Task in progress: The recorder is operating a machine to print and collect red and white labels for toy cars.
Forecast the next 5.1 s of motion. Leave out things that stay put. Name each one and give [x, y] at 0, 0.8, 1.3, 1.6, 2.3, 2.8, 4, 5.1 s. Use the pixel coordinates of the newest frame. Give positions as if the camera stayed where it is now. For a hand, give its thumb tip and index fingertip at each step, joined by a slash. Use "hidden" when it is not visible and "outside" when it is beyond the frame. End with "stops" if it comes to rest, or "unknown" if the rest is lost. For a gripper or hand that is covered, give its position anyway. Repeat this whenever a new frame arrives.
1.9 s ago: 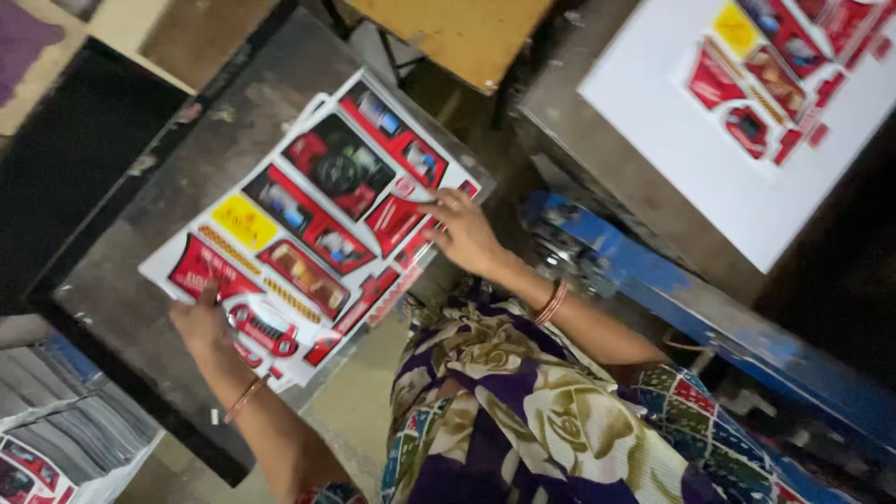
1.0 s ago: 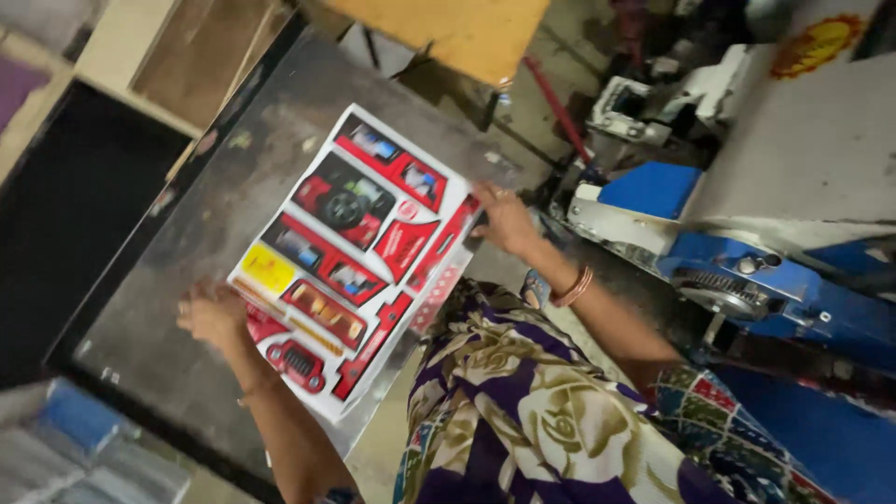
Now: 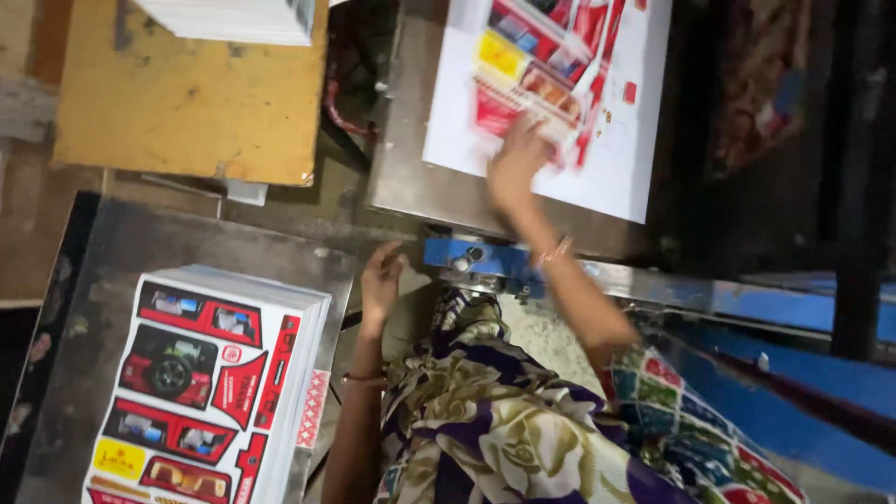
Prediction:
red and white car sticker sheet: [549, 49] [226, 433] [245, 404] [226, 416] [197, 419] [197, 419] hidden hidden
red and white car sticker sheet: hidden [500, 210] [565, 148] [595, 119] [663, 54] [307, 231] [209, 460] [237, 423]
left hand: [395, 255]/[393, 237] outside outside/[122, 501] outside [360, 272]/[358, 258] [276, 319]/[268, 314] outside outside
right hand: [482, 153]/[519, 120] [285, 419]/[247, 384] [308, 362]/[277, 314] [322, 363]/[299, 322] [690, 65]/[696, 84] [353, 328]/[352, 293] outside/[199, 477] [281, 303]/[308, 294]

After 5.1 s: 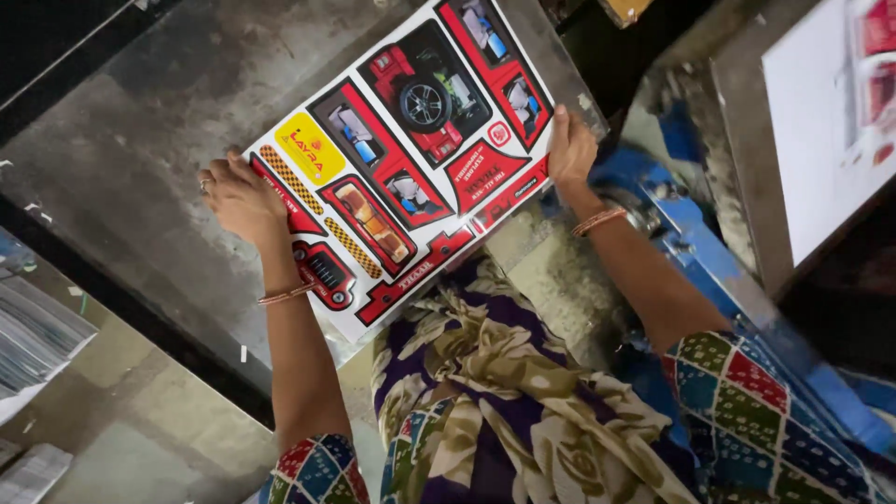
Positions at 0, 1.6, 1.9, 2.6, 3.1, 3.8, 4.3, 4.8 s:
red and white car sticker sheet: [406, 171] [454, 130] [454, 130] [454, 130] hidden hidden hidden hidden
red and white car sticker sheet: [871, 77] hidden hidden [725, 94] [455, 221] [457, 225] stops
right hand: [563, 106]/[561, 120] [698, 247]/[698, 238] outside [701, 254]/[734, 224] [569, 261]/[587, 224] [600, 248]/[618, 208] outside [781, 224]/[823, 226]

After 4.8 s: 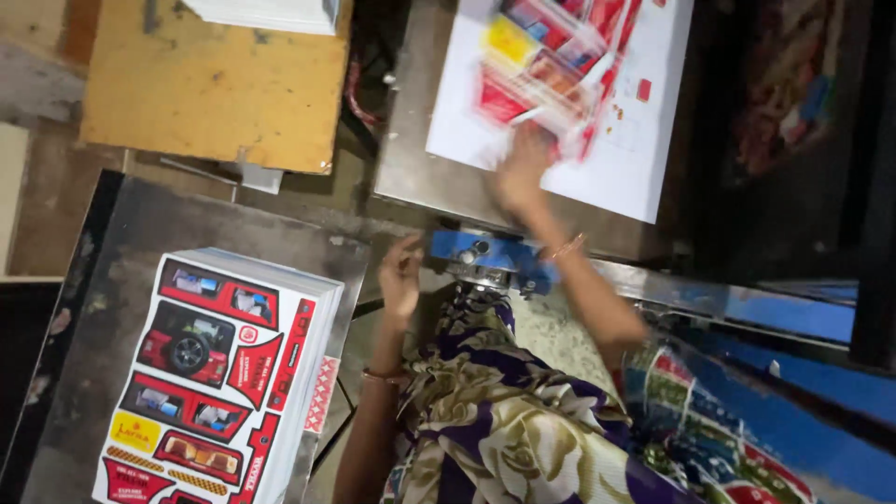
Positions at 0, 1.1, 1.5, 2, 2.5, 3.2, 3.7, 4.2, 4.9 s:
red and white car sticker sheet: [553, 56] [204, 423] [209, 415] [237, 403] [237, 403] hidden hidden hidden hidden
red and white car sticker sheet: hidden hidden hidden hidden [514, 72] [235, 424] [246, 400] [233, 411] [233, 411]
red and white car sticker sheet: hidden hidden hidden hidden hidden [559, 118] hidden hidden [590, 55]
left hand: [410, 250]/[409, 232] [134, 488]/[123, 485] [128, 468]/[116, 475] [266, 339]/[255, 329] [413, 254]/[405, 237] outside [150, 477]/[154, 472] [214, 392]/[189, 390] [419, 251]/[413, 235]
right hand: [489, 158]/[518, 129] [347, 347]/[287, 302] [335, 304]/[319, 282] [693, 160]/[687, 166] [449, 189]/[473, 155] [309, 412]/[279, 383] [354, 321]/[331, 282] [433, 293]/[430, 277] [502, 146]/[540, 112]

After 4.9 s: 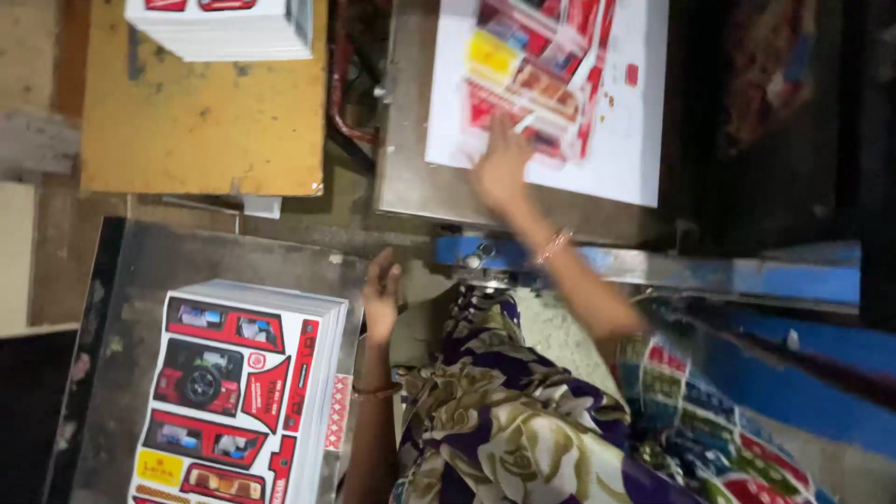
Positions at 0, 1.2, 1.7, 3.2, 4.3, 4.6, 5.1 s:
red and white car sticker sheet: [539, 59] [266, 426] [271, 433] hidden hidden hidden hidden
red and white car sticker sheet: hidden hidden hidden [515, 157] hidden hidden [408, 167]
left hand: [391, 265]/[386, 249] outside [239, 426]/[230, 424] outside [271, 376]/[259, 372] [340, 304]/[328, 291] [381, 263]/[385, 257]
right hand: [465, 155]/[499, 118] [353, 348]/[324, 307] [431, 316]/[425, 300] [315, 420]/[292, 393] [487, 263]/[480, 258] [810, 42]/[783, 68] [393, 309]/[393, 266]

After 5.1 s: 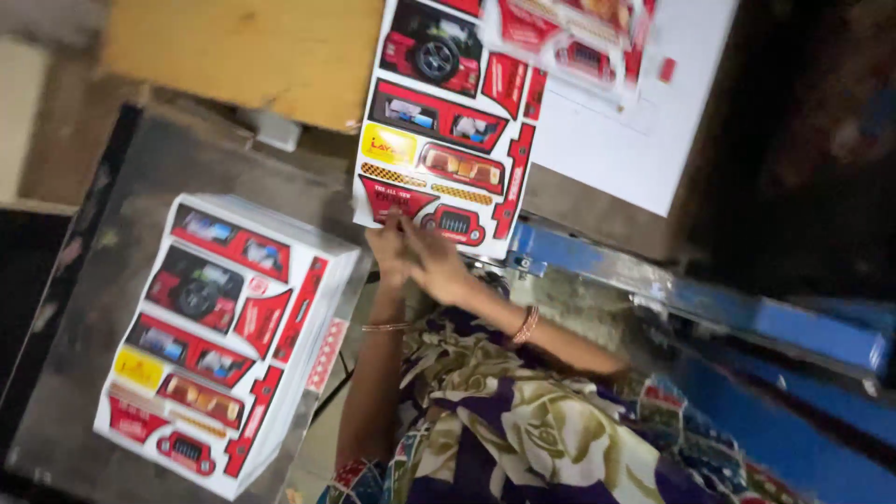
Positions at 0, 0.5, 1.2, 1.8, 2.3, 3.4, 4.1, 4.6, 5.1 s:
red and white car sticker sheet: [451, 119] [206, 361] [250, 345] [230, 339] [230, 339] hidden hidden hidden hidden
red and white car sticker sheet: [574, 35] [574, 35] hidden hidden [658, 40] [265, 356] [239, 365] stops
red and white car sticker sheet: hidden hidden hidden hidden hidden hidden hidden [783, 50] [375, 208]
left hand: [394, 211]/[398, 207] [128, 443]/[121, 439] [125, 400]/[128, 401] [329, 254]/[319, 241] [483, 210]/[483, 192] [147, 419]/[151, 413] [312, 300]/[301, 290] [501, 231]/[499, 214] [298, 286]/[291, 292]
right hand: [402, 256]/[413, 214] [303, 354]/[285, 326] [349, 298]/[339, 256] [713, 174]/[704, 181] [549, 133]/[588, 105] [384, 296]/[364, 247] [583, 236]/[579, 237] [764, 80]/[774, 81] [425, 281]/[417, 257]

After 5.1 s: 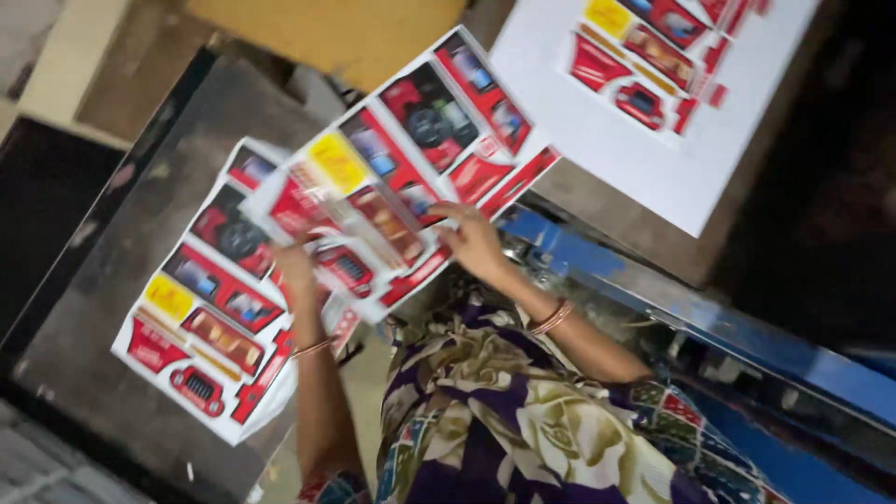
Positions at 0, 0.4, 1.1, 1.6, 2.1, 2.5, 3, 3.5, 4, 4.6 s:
red and white car sticker sheet: [399, 171] [264, 299] [282, 281] [239, 304] [239, 304] [239, 304] hidden hidden hidden hidden
red and white car sticker sheet: [658, 39] [658, 39] hidden hidden [759, 56] [369, 155] [263, 310] [266, 300] [247, 307] [247, 307]
red and white car sticker sheet: hidden hidden hidden hidden hidden [673, 51] hidden hidden hidden [750, 97]
left hand: [314, 230]/[306, 235] [152, 375]/[143, 369] [143, 322]/[143, 325] [327, 259]/[313, 241] [509, 224]/[509, 204] [308, 254]/[292, 249] [153, 379]/[132, 385] [144, 339]/[147, 334] [300, 281]/[287, 272] [504, 236]/[505, 223]
right hand: [433, 232]/[431, 208] [328, 311]/[316, 276] [382, 256]/[377, 213] [731, 204]/[721, 208] [638, 122]/[682, 105] [430, 256]/[430, 229] [348, 321]/[321, 272] [377, 269]/[374, 223] [602, 249]/[604, 236] [586, 174]/[631, 146]

